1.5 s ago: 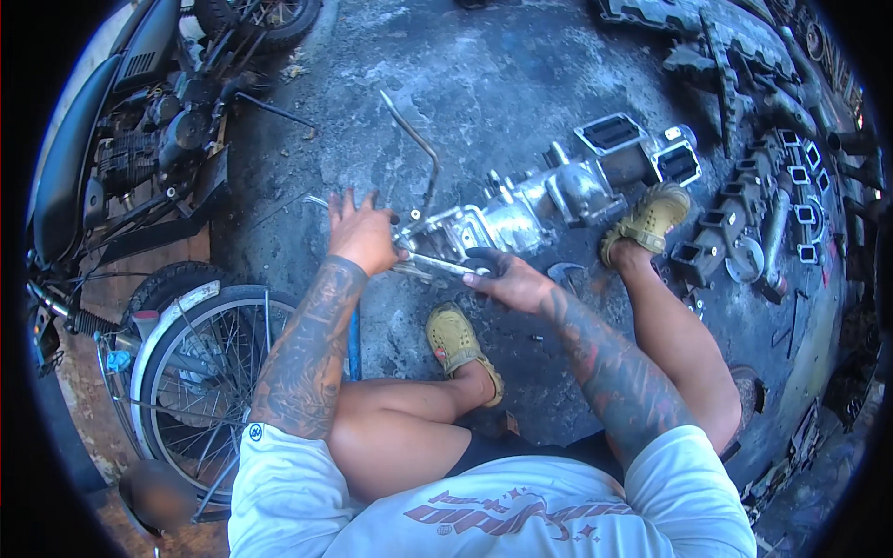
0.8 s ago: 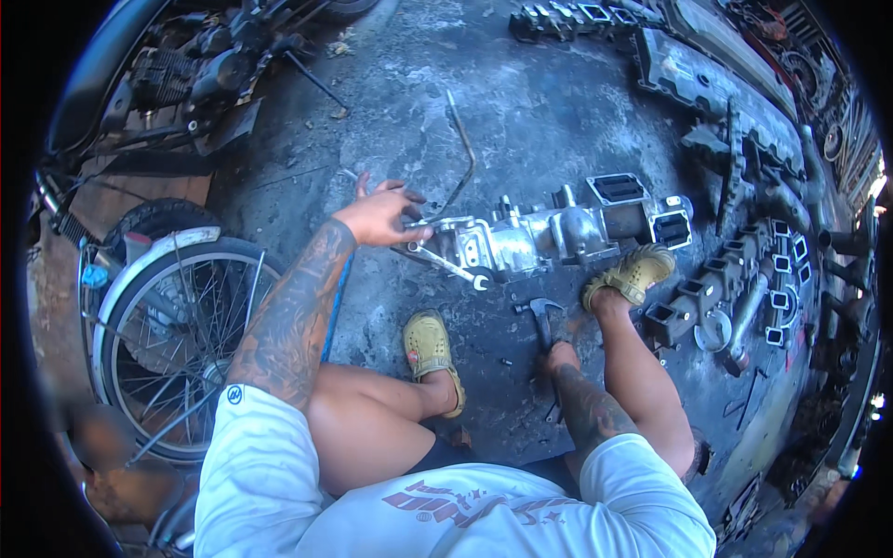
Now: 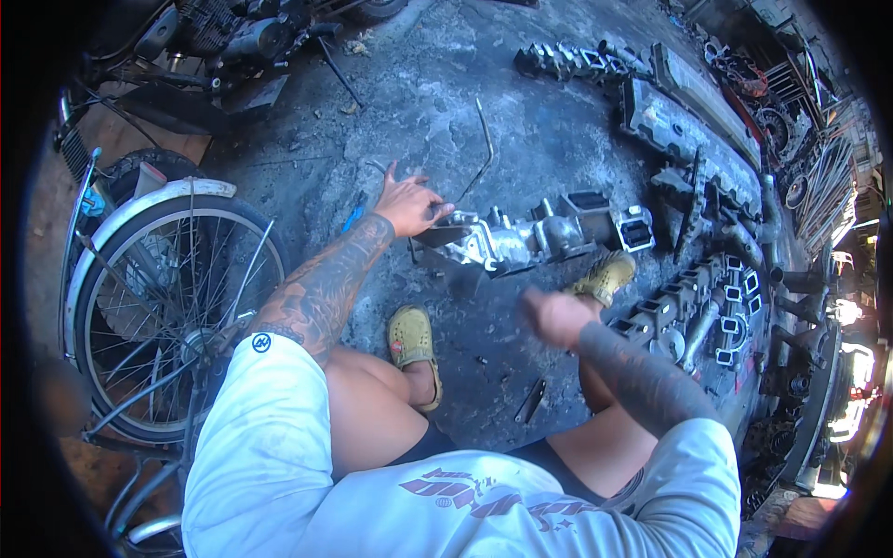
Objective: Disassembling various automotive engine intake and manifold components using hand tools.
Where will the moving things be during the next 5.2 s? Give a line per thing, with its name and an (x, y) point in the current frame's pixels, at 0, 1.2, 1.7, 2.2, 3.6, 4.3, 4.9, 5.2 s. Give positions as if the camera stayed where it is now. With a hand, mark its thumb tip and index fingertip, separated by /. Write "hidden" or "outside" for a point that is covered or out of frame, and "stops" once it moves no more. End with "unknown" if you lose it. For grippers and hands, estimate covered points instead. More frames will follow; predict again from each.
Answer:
silver combination wrench: (449, 252) (449, 252) (449, 252) (449, 252) (446, 302) (463, 269) (448, 301) (446, 302)
dark claw hammer: hidden (514, 311) (515, 364) (524, 342) stops
shiny aluminium intake manifold with bent pipes: (537, 237) (536, 241) (551, 245) (550, 244) (556, 251) (564, 248) (549, 255) (553, 250)
left hand: (451, 209)/(439, 204) (450, 212)/(441, 210) (461, 230)/(469, 210) (453, 221)/(478, 206) (442, 221)/(442, 216) (443, 223)/(444, 219) (442, 211)/(446, 216) (437, 205)/(446, 216)
right hand: (529, 326)/(532, 313) (555, 325)/(564, 310) (549, 349)/(555, 332) (505, 291)/(506, 294) (459, 320)/(461, 313) (490, 265)/(489, 263) (462, 319)/(462, 319) (459, 320)/(458, 321)

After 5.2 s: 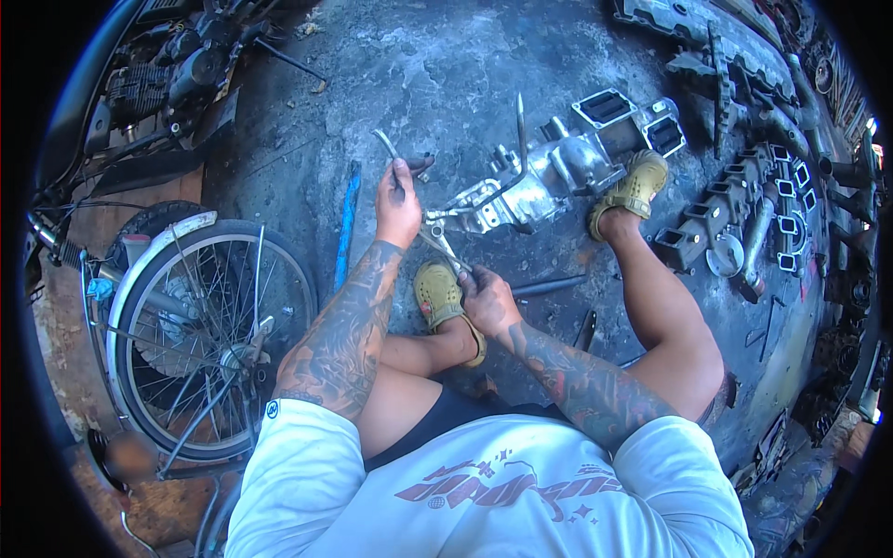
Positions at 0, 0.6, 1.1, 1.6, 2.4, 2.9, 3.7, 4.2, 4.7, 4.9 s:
silver combination wrench: (451, 257) (489, 187) (457, 260) (463, 219) (459, 261) (470, 229) (461, 273) (467, 268) (461, 259) (469, 233)
right hand: (468, 274)/(471, 273) (510, 202)/(512, 204) (466, 278)/(470, 273) (484, 205)/(494, 202) (471, 277)/(468, 281) (496, 218)/(501, 218) (469, 292)/(468, 297) (473, 287)/(467, 292) (475, 274)/(478, 281) (494, 227)/(504, 224)

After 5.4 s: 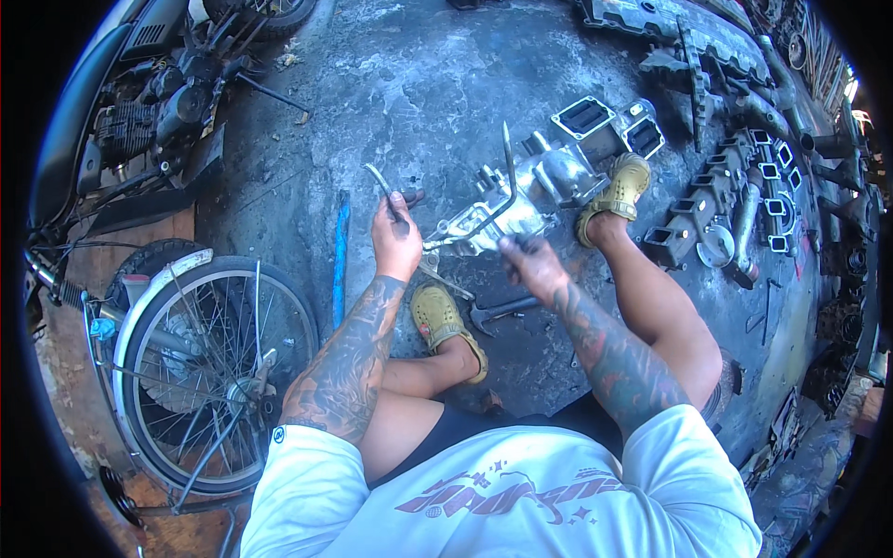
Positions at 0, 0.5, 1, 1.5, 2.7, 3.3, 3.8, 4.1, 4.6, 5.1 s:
silver combination wrench: (498, 232) (458, 283) (457, 282) (460, 237) (465, 304) (463, 249) (463, 247) (472, 243) (455, 290) (459, 240)
right hand: (502, 240)/(500, 249) (476, 299)/(473, 307) (474, 295)/(477, 305) (484, 207)/(482, 225) (467, 322)/(464, 325) (487, 237)/(491, 248) (491, 211)/(489, 228) (512, 218)/(506, 230) (469, 306)/(470, 313) (481, 219)/(489, 219)

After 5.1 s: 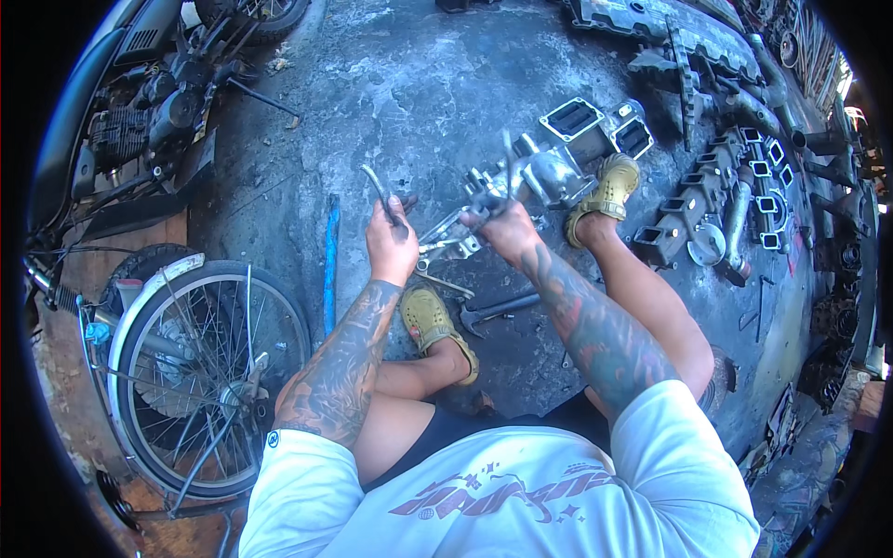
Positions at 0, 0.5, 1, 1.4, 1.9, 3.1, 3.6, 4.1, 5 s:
silver combination wrench: (446, 243) (456, 269) (447, 293) (452, 254) (447, 239) (433, 267) (419, 249) (421, 241) (413, 243)
left hand: (393, 196)/(401, 201) (395, 197)/(405, 204) (395, 198)/(406, 206) (398, 199)/(407, 204) (395, 200)/(406, 203) (393, 192)/(404, 197) (379, 178)/(392, 184) (383, 171)/(391, 185) (389, 219)/(378, 223)
right hand: (468, 221)/(476, 221) (488, 271)/(486, 273) (461, 308)/(456, 322) (478, 239)/(479, 241) (476, 200)/(473, 214) (438, 281)/(423, 256) (429, 265)/(414, 244) (425, 258)/(416, 239) (425, 258)/(413, 237)

